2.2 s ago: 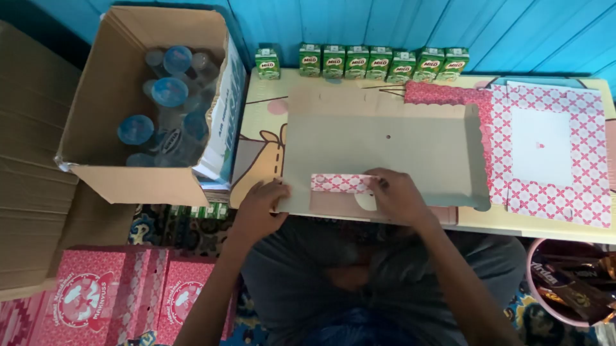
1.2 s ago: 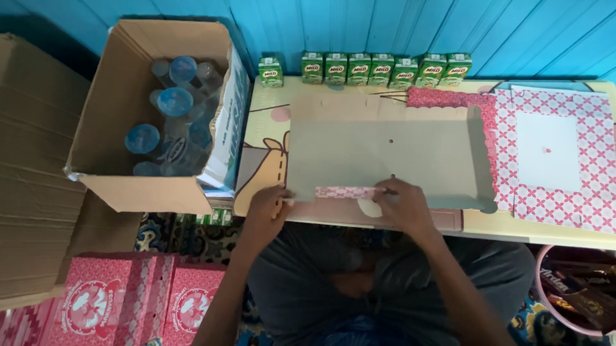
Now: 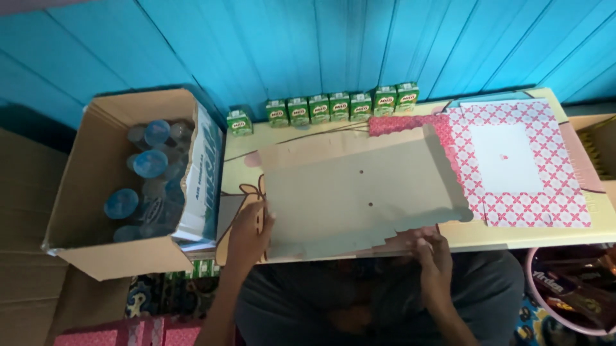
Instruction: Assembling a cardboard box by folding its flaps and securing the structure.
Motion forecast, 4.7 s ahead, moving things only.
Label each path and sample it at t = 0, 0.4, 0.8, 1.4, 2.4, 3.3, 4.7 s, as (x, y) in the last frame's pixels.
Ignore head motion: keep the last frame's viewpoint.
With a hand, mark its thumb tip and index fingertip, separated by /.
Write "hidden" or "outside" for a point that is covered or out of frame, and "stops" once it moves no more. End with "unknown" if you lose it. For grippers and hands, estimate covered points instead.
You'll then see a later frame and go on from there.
left hand: (272, 218)/(265, 203) (299, 214)/(268, 192) (302, 218)/(273, 195) (302, 215)/(275, 195) (292, 218)/(274, 190) (304, 235)/(277, 198) (311, 236)/(305, 219)
right hand: (423, 244)/(420, 234) (404, 246)/(407, 225) (409, 247)/(418, 225) (317, 248)/(304, 220) (290, 192)/(290, 165) (291, 186)/(290, 159) (292, 180)/(287, 154)

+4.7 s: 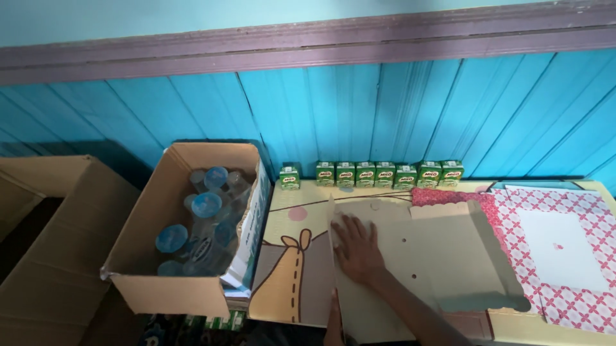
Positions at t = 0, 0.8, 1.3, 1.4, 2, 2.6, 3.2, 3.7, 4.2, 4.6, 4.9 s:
left hand: (346, 312)/(340, 291) (364, 330)/(337, 295) (330, 268)/(329, 248) (330, 264)/(330, 244) (332, 253)/(326, 242) (337, 253)/(330, 247) (331, 251)/(330, 248) (326, 254)/(327, 253) (328, 260)/(327, 259) (347, 265)/(337, 272) (328, 276)/(327, 294)
right hand: (337, 248)/(335, 222) (338, 248)/(336, 224) (338, 251)/(337, 224) (338, 252)/(336, 225) (338, 253)/(335, 228) (343, 248)/(337, 231) (344, 266)/(339, 240) stops

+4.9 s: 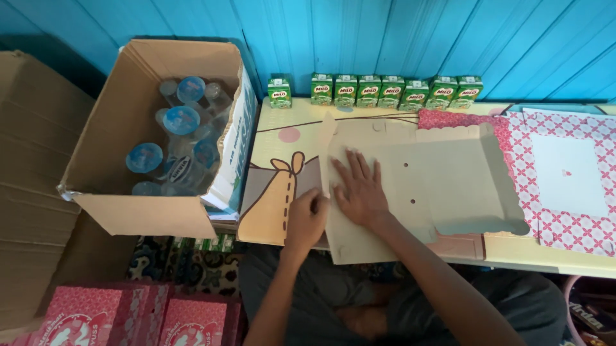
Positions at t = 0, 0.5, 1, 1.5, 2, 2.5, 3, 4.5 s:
left hand: (323, 194)/(321, 213) (320, 194)/(321, 215) (329, 206)/(326, 226) (323, 226)/(322, 239) (346, 224)/(338, 231) (354, 225)/(339, 233) (343, 233)/(334, 229) (325, 149)/(322, 154)
right hand: (337, 188)/(333, 161) (336, 186)/(333, 159) (337, 186)/(334, 160) (337, 207)/(338, 177) (337, 218)/(337, 178) (339, 217)/(338, 180) (339, 217)/(332, 179) (336, 211)/(332, 180)

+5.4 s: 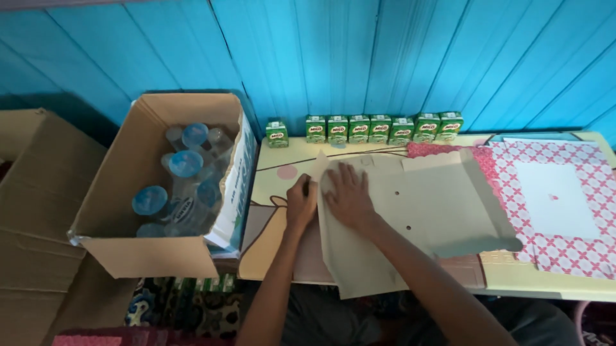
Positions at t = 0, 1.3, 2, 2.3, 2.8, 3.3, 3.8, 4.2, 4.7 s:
left hand: (314, 180)/(315, 185) (323, 189)/(322, 187) (327, 184)/(322, 184) (334, 188)/(324, 187) (328, 187)/(326, 184) (313, 172)/(311, 186) (339, 179)/(330, 186) (310, 183)/(306, 191) (333, 178)/(328, 185)

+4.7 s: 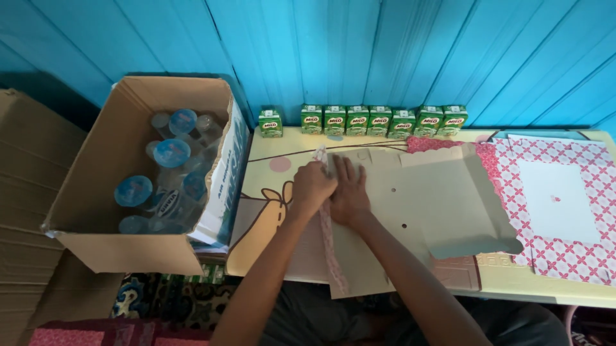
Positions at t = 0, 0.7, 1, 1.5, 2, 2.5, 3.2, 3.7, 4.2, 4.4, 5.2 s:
left hand: (330, 174)/(325, 181) (321, 203)/(310, 199) (335, 223)/(326, 218) (326, 237)/(318, 233) (327, 245)/(317, 241) (335, 253)/(322, 242) (326, 254)/(320, 244) (323, 253)/(318, 243) (340, 257)/(323, 245) (335, 253)/(324, 245) (345, 263)/(324, 259)
right hand: (328, 192)/(324, 170) (323, 189)/(319, 167) (328, 189)/(322, 170) (321, 188)/(318, 167) (321, 188)/(319, 166) (324, 188)/(319, 166) (333, 177)/(328, 166) (334, 240)/(328, 212) (336, 244)/(328, 220) (333, 247)/(327, 218) (333, 249)/(326, 218)

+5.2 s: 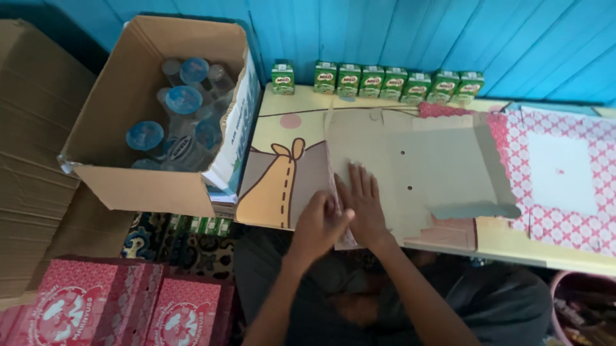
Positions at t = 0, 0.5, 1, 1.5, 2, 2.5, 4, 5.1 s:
left hand: (355, 213)/(334, 210) (339, 251)/(322, 205) (354, 247)/(344, 201) (352, 196)/(325, 165) (324, 146)/(322, 124) (321, 141)/(319, 122) (361, 200)/(340, 163) (341, 227)/(336, 184)
right hand: (341, 206)/(336, 176) (338, 201)/(338, 172) (339, 202)/(345, 176) (335, 206)/(336, 174) (340, 201)/(335, 174) (340, 144)/(341, 122) (328, 152)/(334, 121) (332, 143)/(331, 120)

